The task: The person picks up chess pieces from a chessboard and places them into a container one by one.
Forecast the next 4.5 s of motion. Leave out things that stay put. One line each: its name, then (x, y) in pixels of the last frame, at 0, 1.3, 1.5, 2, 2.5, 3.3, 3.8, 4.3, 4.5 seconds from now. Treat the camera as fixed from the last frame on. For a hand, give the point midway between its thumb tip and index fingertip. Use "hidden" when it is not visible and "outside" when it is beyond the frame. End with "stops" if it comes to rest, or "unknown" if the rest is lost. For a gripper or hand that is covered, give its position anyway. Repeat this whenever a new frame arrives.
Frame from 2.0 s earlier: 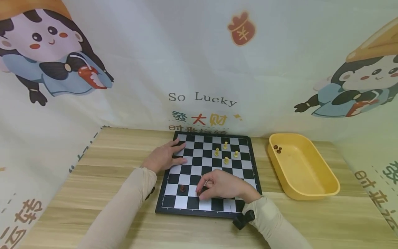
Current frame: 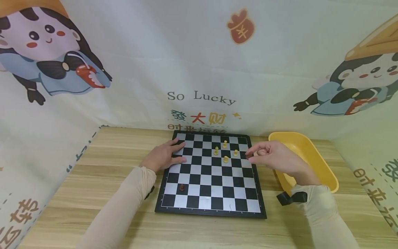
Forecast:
dark brown chess pawn: (248, 157) (283, 134) (285, 134) (286, 136) (286, 140) (282, 146) (283, 149) stops
right hand: (239, 156) (271, 134) (272, 133) (274, 136) (272, 140) (270, 145) stops

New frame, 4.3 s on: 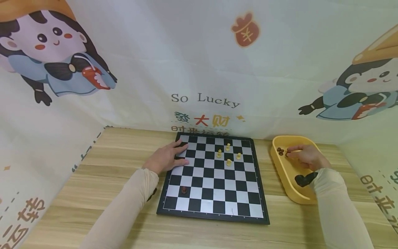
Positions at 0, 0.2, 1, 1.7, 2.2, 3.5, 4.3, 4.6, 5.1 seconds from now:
right hand: (275, 151) (276, 148) (271, 140) (252, 140) (230, 147) (189, 173) (177, 184) (177, 186) (179, 187)

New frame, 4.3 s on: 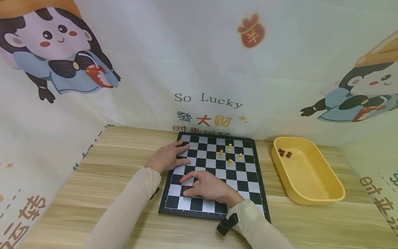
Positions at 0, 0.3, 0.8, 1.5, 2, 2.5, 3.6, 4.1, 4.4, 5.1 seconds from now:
dark brown chess pawn: (185, 189) (185, 189) (186, 189) (186, 189) (187, 187) (199, 175) (225, 162) (242, 154) (255, 149) (274, 145)
right hand: (179, 183) (179, 185) (181, 186) (181, 186) (182, 184) (194, 172) (218, 160) (233, 154) (244, 149) (262, 145)

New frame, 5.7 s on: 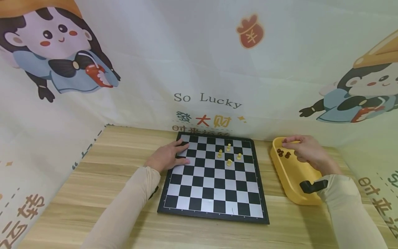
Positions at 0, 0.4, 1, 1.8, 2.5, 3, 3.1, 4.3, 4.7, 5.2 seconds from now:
dark brown chess pawn: (284, 143) (287, 147) (281, 154) stops
right hand: (272, 142) (275, 146) (271, 152) (270, 156) (273, 151) (267, 142) (265, 141) (235, 147) (232, 150) (231, 153)

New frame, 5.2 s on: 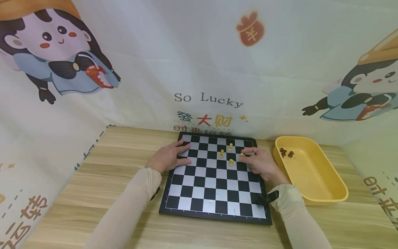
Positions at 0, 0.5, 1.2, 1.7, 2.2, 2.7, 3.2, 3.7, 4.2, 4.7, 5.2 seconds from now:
cream chess pawn: (241, 156) (242, 155) (241, 156) (240, 156) (240, 155) (241, 155) (243, 152) (250, 151) (259, 149) (271, 147) (285, 145)
right hand: (232, 153) (233, 155) (233, 155) (233, 155) (233, 155) (233, 154) (234, 152) (240, 152) (250, 150) (260, 149) (272, 147)

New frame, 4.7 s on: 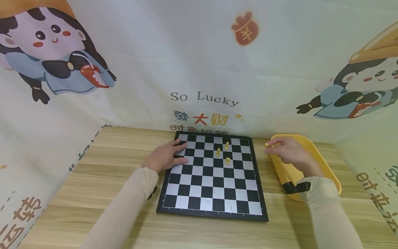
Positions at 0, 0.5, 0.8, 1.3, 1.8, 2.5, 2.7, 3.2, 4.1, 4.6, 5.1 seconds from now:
cream chess pawn: (267, 145) (280, 143) (285, 144) (287, 148) (286, 152) (284, 157) (284, 157) (283, 157) (283, 157) hidden hidden
right hand: (256, 147) (268, 145) (273, 144) (274, 149) (273, 155) (273, 159) (273, 158) (273, 155) (259, 144) (244, 146) (229, 149)

